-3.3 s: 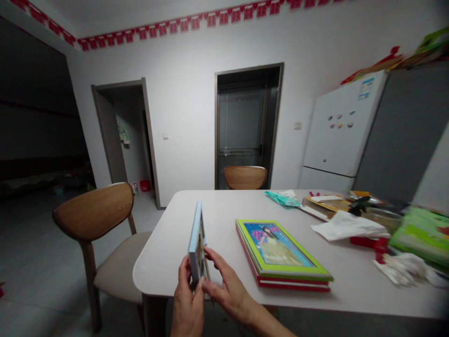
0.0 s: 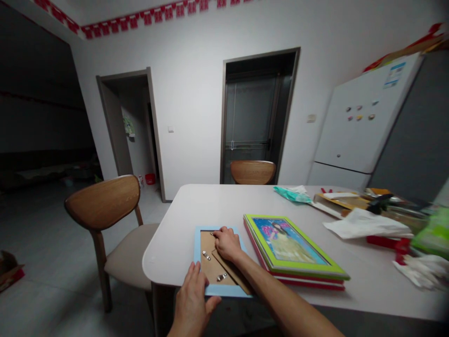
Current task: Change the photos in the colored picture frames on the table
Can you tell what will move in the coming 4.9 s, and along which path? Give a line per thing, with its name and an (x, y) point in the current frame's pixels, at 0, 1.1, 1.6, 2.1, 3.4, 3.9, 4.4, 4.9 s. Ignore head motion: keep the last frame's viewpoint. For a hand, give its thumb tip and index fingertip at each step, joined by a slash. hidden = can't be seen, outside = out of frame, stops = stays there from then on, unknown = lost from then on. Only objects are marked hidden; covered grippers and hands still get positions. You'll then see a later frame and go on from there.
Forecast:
light blue picture frame: (219, 260) (224, 260) (221, 259) (229, 250) (220, 270) (233, 271) stops
brown backing board with stand: (217, 258) (184, 251) (176, 258) (167, 259) stops
pink portrait photo with beige paper back: hidden (221, 257) (221, 257) (219, 246) (197, 263) (186, 238) (220, 247) (221, 262)
left hand: (213, 299)/(211, 288) (171, 256)/(171, 248) (162, 268)/(161, 255) (231, 277)/(220, 250) (183, 291)/(193, 270) (176, 263)/(178, 251) (198, 270)/(187, 251) (219, 306)/(216, 277)
right hand: (217, 237)/(214, 236) (227, 251)/(224, 240) (241, 252)/(236, 241) (237, 235)/(238, 218) (237, 262)/(231, 247) (215, 263)/(208, 255) (239, 240)/(238, 224) (233, 247)/(225, 237)

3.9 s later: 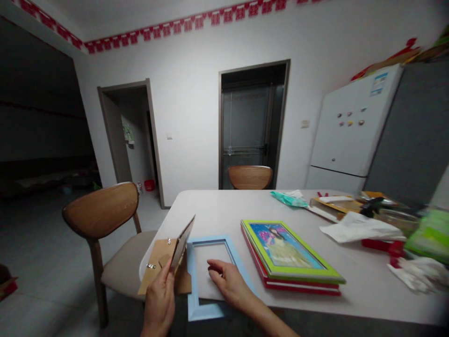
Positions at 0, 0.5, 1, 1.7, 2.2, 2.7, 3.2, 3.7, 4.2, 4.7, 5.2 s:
light blue picture frame: (213, 273) (213, 273) (213, 273) (213, 273) (213, 273) (213, 273) (213, 273) (211, 267) (209, 264) (211, 266) (213, 268)
brown backing board with stand: (161, 264) (161, 264) (161, 264) (161, 264) (167, 265) (164, 264) (202, 261) (209, 265) (208, 263) (211, 264) (212, 266)
pink portrait photo with beige paper back: (182, 244) (217, 253) (218, 269) (215, 267) (216, 265) (216, 265) hidden hidden hidden hidden hidden
left hand: (172, 269)/(175, 258) (194, 276)/(184, 258) (215, 313)/(212, 284) (215, 312)/(216, 290) (161, 296)/(161, 271) (157, 289)/(154, 271) (201, 286)/(199, 268) (212, 311)/(211, 292) (198, 305)/(202, 280) (199, 307)/(200, 278) (202, 306)/(202, 279)
right hand: (211, 270)/(205, 261) (235, 245)/(235, 230) (230, 253)/(222, 243) (225, 260)/(222, 253) (190, 278)/(191, 265) (173, 281)/(171, 267) (224, 270)/(215, 262) (230, 279)/(223, 273) (217, 296)/(208, 290) (224, 316)/(212, 295) (226, 260)/(227, 264)

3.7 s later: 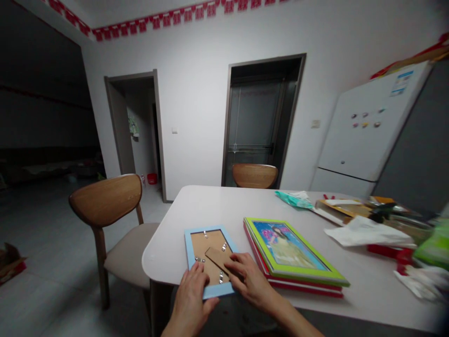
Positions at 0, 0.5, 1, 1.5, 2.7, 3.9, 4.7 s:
light blue picture frame: (212, 260) (212, 257) (215, 260) (216, 260) (215, 269) (221, 271) (259, 218)
brown backing board with stand: (212, 257) (211, 256) (213, 257) (214, 259) (214, 266) (219, 268) hidden
left hand: (212, 301)/(211, 283) (198, 295)/(203, 272) (199, 297)/(201, 270) (202, 297)/(203, 271) (204, 306)/(205, 279) (223, 329)/(223, 295) (245, 229)/(227, 214)
right hand: (231, 273)/(224, 266) (217, 287)/(209, 281) (224, 308)/(213, 287) (227, 254)/(228, 258) (211, 246)/(208, 244) (214, 233)/(216, 237) (272, 234)/(273, 219)

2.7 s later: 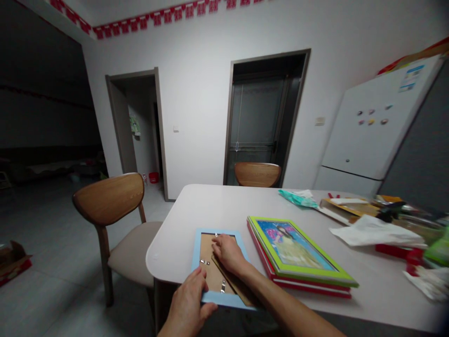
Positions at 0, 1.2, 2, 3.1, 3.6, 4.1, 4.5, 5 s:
light blue picture frame: (221, 269) (224, 271) (259, 218) (238, 213) (232, 208) (247, 207) (233, 209) (228, 207)
pink portrait photo with beige paper back: hidden hidden (259, 217) (239, 211) (232, 206) (249, 205) (233, 209) (228, 207)
stack of green and red picture frames: (296, 251) (296, 251) (296, 251) (296, 251) (296, 251) (296, 251) (226, 227) (225, 223)
left hand: (210, 306)/(210, 278) (228, 329)/(228, 295) (252, 229)/(232, 213) unknown
right hand: (215, 245)/(212, 243) (218, 232)/(220, 236) (278, 233)/(279, 218) (257, 223)/(259, 223) (258, 210)/(262, 203) unknown

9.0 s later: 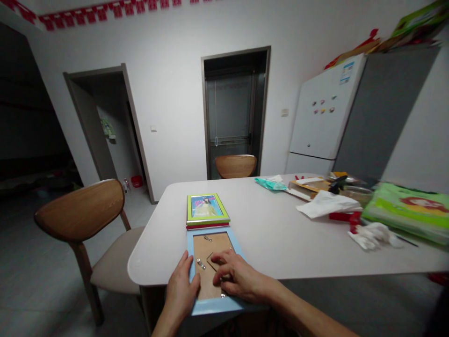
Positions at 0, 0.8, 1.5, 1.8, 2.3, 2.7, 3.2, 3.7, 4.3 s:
light blue picture frame: (217, 268) (219, 268) (222, 268) (228, 265) (227, 260) (232, 266) stops
brown backing board with stand: (215, 265) (216, 264) (165, 266) (150, 270) stops
pink portrait photo with beige paper back: hidden hidden (222, 265) (227, 262) (198, 245) (190, 265) (194, 265) (186, 239) (231, 262)
left hand: (196, 274)/(193, 256) (199, 269)/(194, 255) (150, 261)/(148, 259) (175, 264)/(171, 250) (195, 262)/(194, 243) (176, 284)/(172, 272) (189, 303)/(198, 276) (173, 253)/(180, 246) (221, 305)/(217, 276)
right hand: (224, 288)/(215, 287) (226, 268)/(216, 255) (240, 254)/(237, 238) (242, 242)/(240, 228) (237, 240)/(235, 224) (248, 247)/(244, 239) (248, 250)/(244, 242) (216, 252)/(211, 249) (241, 247)/(231, 239)

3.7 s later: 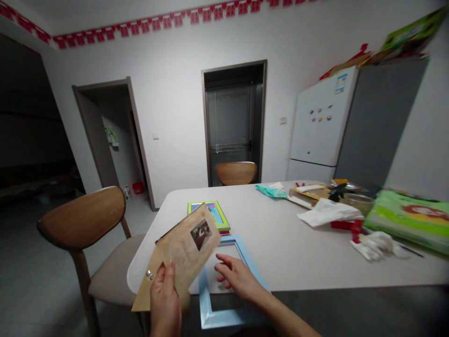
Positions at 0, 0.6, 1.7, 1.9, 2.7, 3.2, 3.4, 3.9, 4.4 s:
brown backing board with stand: (147, 281) (147, 281) (165, 275) (164, 276) (222, 275) stops
pink portrait photo with beige paper back: (187, 248) (231, 273) (230, 275) (230, 275) hidden hidden hidden hidden hidden
left hand: (173, 262)/(181, 255) (221, 317)/(218, 287) (152, 308)/(152, 285) (156, 304)/(154, 282) (219, 311)/(219, 292) (221, 331)/(221, 301) (221, 331)/(221, 303) (219, 328)/(220, 301) (217, 330)/(216, 293)
right hand: (216, 262)/(212, 259) (242, 257)/(232, 249) (167, 314)/(173, 286) (176, 305)/(170, 277) (247, 297)/(235, 285) (240, 269)/(236, 263) (241, 268)/(240, 269) (231, 303)/(227, 307) (241, 328)/(227, 316)

